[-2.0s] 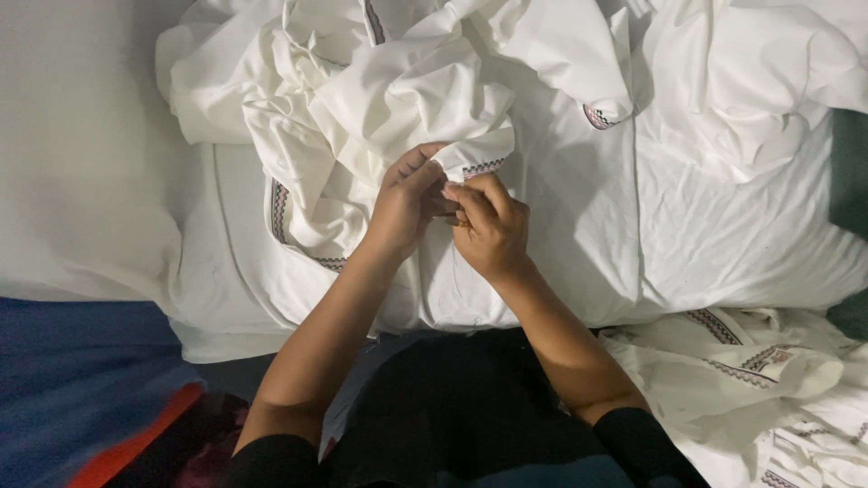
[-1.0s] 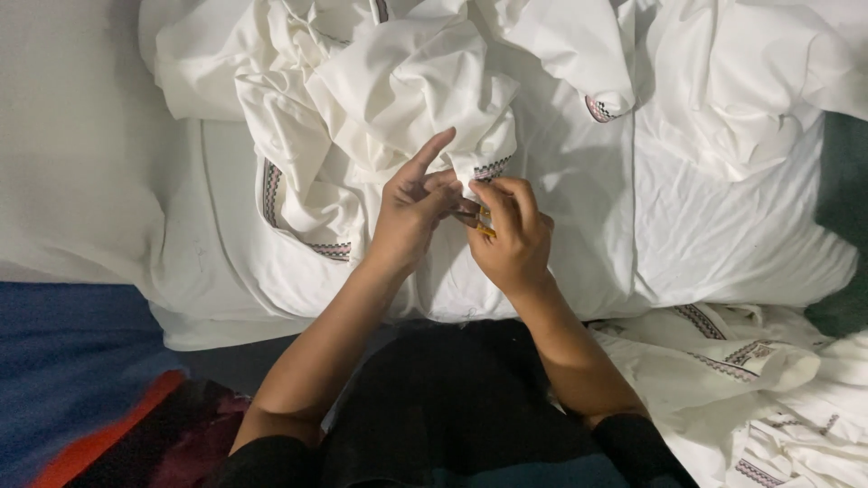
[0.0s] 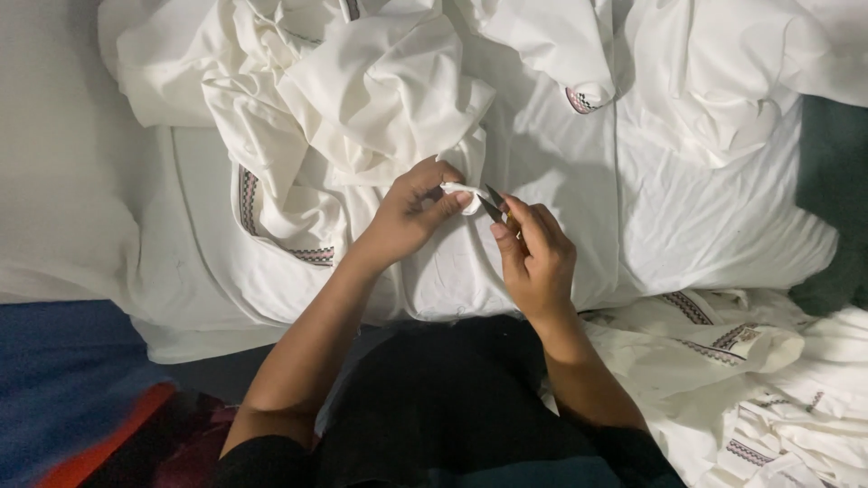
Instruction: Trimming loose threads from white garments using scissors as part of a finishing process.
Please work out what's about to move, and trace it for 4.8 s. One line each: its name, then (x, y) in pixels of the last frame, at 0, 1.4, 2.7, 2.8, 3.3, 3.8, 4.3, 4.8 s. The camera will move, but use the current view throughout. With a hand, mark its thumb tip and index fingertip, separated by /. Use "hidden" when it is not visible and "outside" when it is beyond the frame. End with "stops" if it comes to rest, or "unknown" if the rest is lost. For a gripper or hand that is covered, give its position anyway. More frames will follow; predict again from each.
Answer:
yellow-handled thread snips: (499, 211) (501, 217) (491, 226) (505, 230) (514, 201) (513, 206) (536, 201) (624, 157)
left hand: (470, 196)/(466, 194) (474, 202)/(466, 195) (470, 211)/(461, 203) (466, 210)/(458, 203) (453, 211)/(466, 194) (449, 215)/(441, 177) (473, 242)/(460, 201) (259, 198)/(226, 180)
right hand: (500, 224)/(502, 196) (500, 225)/(504, 211) (470, 208)/(470, 211) (473, 215)/(476, 215) (480, 204)/(487, 199) (488, 212)/(493, 201) (497, 200)/(512, 192) (581, 158)/(588, 154)

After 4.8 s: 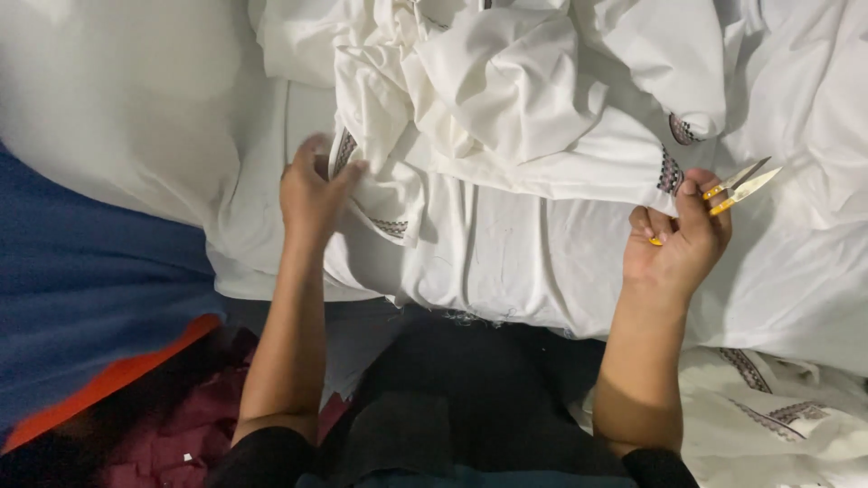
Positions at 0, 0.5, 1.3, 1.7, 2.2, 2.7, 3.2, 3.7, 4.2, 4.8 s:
yellow-handled thread snips: (732, 192) (645, 205) (614, 246) (537, 240) (540, 242) (583, 250) (502, 204) (535, 272) (535, 201) (529, 217)
white garment with patterned trim: (468, 87) (472, 93) (479, 97) (483, 95) (483, 97) (477, 99) (482, 96) (477, 96) (477, 102) (475, 108)
left hand: (356, 161)/(331, 138) (392, 141)/(371, 71) (417, 171)/(418, 173) (427, 170)/(428, 174) (421, 166)/(423, 174) (404, 145)/(405, 151) (414, 147)/(409, 163) (394, 143)/(395, 153) (485, 207)/(466, 194) (495, 229)/(489, 238)
right hand: (684, 185)/(692, 183) (616, 182)/(616, 181) (576, 232)/(570, 258) (507, 215)/(524, 205) (503, 217)/(530, 203) (561, 227)/(552, 245) (500, 189)/(510, 188) (515, 263)/(524, 270) (505, 197)/(510, 213) (507, 213)/(511, 224)

